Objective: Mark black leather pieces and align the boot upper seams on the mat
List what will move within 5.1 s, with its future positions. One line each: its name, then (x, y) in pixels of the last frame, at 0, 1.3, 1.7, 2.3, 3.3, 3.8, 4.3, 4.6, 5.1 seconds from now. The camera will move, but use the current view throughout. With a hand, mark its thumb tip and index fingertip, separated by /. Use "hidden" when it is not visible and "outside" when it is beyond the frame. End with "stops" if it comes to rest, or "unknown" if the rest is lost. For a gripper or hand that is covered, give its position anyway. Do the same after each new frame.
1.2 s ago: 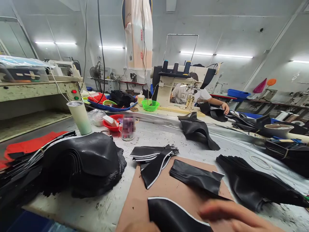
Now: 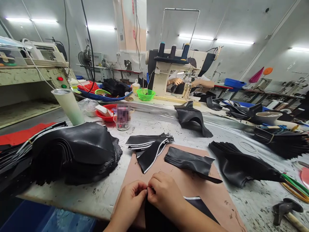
stitched black leather boot upper piece: (190, 162) (190, 162) (187, 159) (168, 171) (174, 176) (172, 174) (177, 178) (179, 176) (183, 171)
large curved black leather panel with taped edge: (179, 216) (182, 218) (191, 230) (183, 226) (182, 225) (186, 231) outside outside (204, 229)
left hand: (148, 191)/(150, 194) (143, 219)/(161, 200) (150, 231)/(165, 214) (161, 226)/(163, 210) (159, 229)/(163, 208) outside/(168, 206) (177, 227)/(178, 209) (181, 224)/(182, 207) (190, 211)/(187, 193)
right hand: (152, 188)/(149, 192) (189, 175)/(187, 180) (192, 161)/(194, 166) (168, 181)/(172, 187) (175, 188)/(176, 194) (174, 190)/(170, 179) (214, 179)/(207, 192) (205, 198)/(202, 188) (206, 187)/(199, 178)

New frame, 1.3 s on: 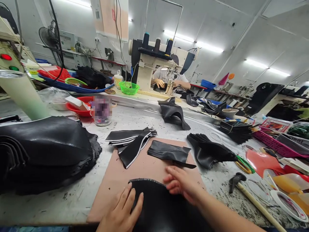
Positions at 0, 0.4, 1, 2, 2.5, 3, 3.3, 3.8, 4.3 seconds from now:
stitched black leather boot upper piece: (169, 153) (167, 152) (149, 165) (155, 168) (153, 168) (158, 170) (160, 169) (163, 163) (164, 164)
large curved black leather panel with taped edge: (162, 208) (170, 216) (163, 215) (162, 214) (165, 218) (177, 221) (179, 220) (181, 213) (182, 212)
left hand: (123, 218)/(143, 195) (130, 229)/(146, 207) (142, 220)/(144, 204) (140, 224)/(144, 202) (146, 226)/(149, 199) (158, 217)/(158, 200) (161, 213)/(162, 197) (169, 199)/(167, 184) (185, 224)/(175, 187)
right hand: (169, 166)/(167, 171) (172, 153)/(174, 157) (149, 175)/(154, 180) (156, 180)/(157, 186) (155, 182)/(152, 173) (190, 167)/(184, 179) (182, 185)/(180, 176) (183, 175)/(178, 168) (189, 178)/(188, 174)

